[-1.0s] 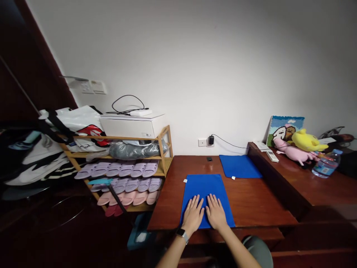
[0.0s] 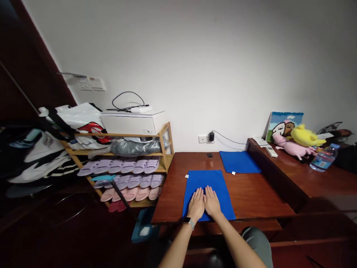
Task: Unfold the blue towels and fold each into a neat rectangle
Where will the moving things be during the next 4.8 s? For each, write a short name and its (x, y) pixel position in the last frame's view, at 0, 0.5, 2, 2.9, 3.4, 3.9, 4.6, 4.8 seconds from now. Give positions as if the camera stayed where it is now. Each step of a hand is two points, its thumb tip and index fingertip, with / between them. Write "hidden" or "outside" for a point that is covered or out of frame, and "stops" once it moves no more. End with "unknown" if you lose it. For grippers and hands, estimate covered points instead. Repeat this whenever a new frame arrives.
left hand: (202, 200)/(203, 191) (193, 200)/(191, 190) (191, 188)/(190, 181) (199, 180)/(198, 174) (192, 177)/(191, 172) (196, 178)/(195, 172) (191, 177)/(189, 171) (191, 177)/(189, 171)
right hand: (205, 197)/(205, 189) (220, 198)/(223, 190) (216, 186)/(219, 180) (204, 178)/(205, 173) (217, 175)/(219, 170) (207, 177)/(209, 172) (214, 176)/(217, 171) (214, 176)/(217, 171)

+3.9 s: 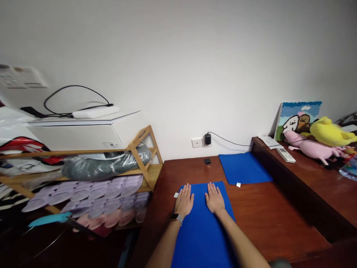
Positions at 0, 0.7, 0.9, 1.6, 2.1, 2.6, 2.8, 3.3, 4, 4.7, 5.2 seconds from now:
blue towel with white tag: (205, 223) (205, 223) (205, 223) (205, 223) (205, 223) (205, 223) (205, 223) (205, 223) (210, 225) (213, 227) (217, 232)
left hand: (192, 195)/(191, 186) (185, 194)/(184, 185) (186, 195)/(184, 185) (185, 194)/(183, 185) (198, 217)/(199, 202) (185, 238)/(182, 221) (186, 235)/(185, 218) (199, 226)/(199, 211) (160, 220)/(160, 208) stops
right hand: (206, 194)/(208, 185) (215, 190)/(218, 182) (215, 190)/(218, 182) (215, 190)/(218, 182) (212, 204)/(212, 193) (226, 233)/(228, 217) (226, 230)/(228, 215) (209, 222)/(211, 208) (226, 218)/(225, 205) (199, 207)/(203, 195) (204, 213)/(207, 199)

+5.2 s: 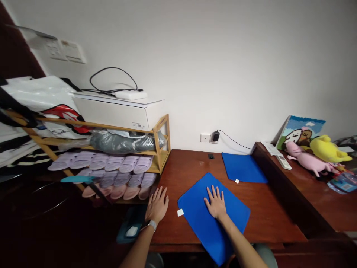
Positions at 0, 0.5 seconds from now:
right hand: (204, 197)/(207, 187) (214, 194)/(213, 185)

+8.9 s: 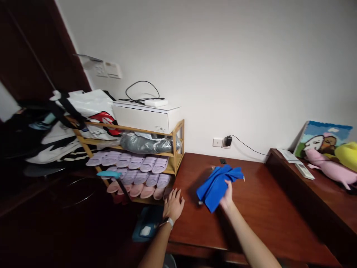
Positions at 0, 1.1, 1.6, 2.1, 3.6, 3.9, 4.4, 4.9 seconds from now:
blue towel with white tag: (216, 189) (204, 169) (201, 197) (203, 220) (222, 210) (222, 215) (222, 220) (221, 219)
blue towel with white tag: (226, 176) (203, 156) stops
left hand: (180, 197)/(181, 189) (179, 199)/(180, 191) (181, 197)/(181, 190) (190, 214)/(193, 208) (179, 221)/(180, 211) (177, 233)/(179, 219) (163, 232)/(169, 226) (165, 231)/(168, 227)
right hand: (224, 178)/(217, 180) (201, 177)/(199, 172) (202, 212)/(202, 205) (198, 218)/(193, 215) (271, 236)/(266, 225) (273, 247)/(268, 233) (284, 265)/(275, 243) unknown

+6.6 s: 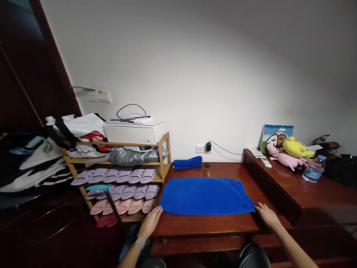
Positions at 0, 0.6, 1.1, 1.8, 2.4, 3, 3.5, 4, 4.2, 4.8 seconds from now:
blue towel with white tag: (205, 196) (209, 208) (208, 210) (210, 206) stops
left hand: (161, 210)/(164, 209) (157, 228)/(160, 225) (164, 213)/(166, 210) (176, 194)/(176, 188) (200, 193)/(203, 186) (170, 197)/(172, 192) (182, 189)/(182, 183) (179, 193)/(176, 187) (172, 193)/(168, 188) (201, 213)/(202, 204)

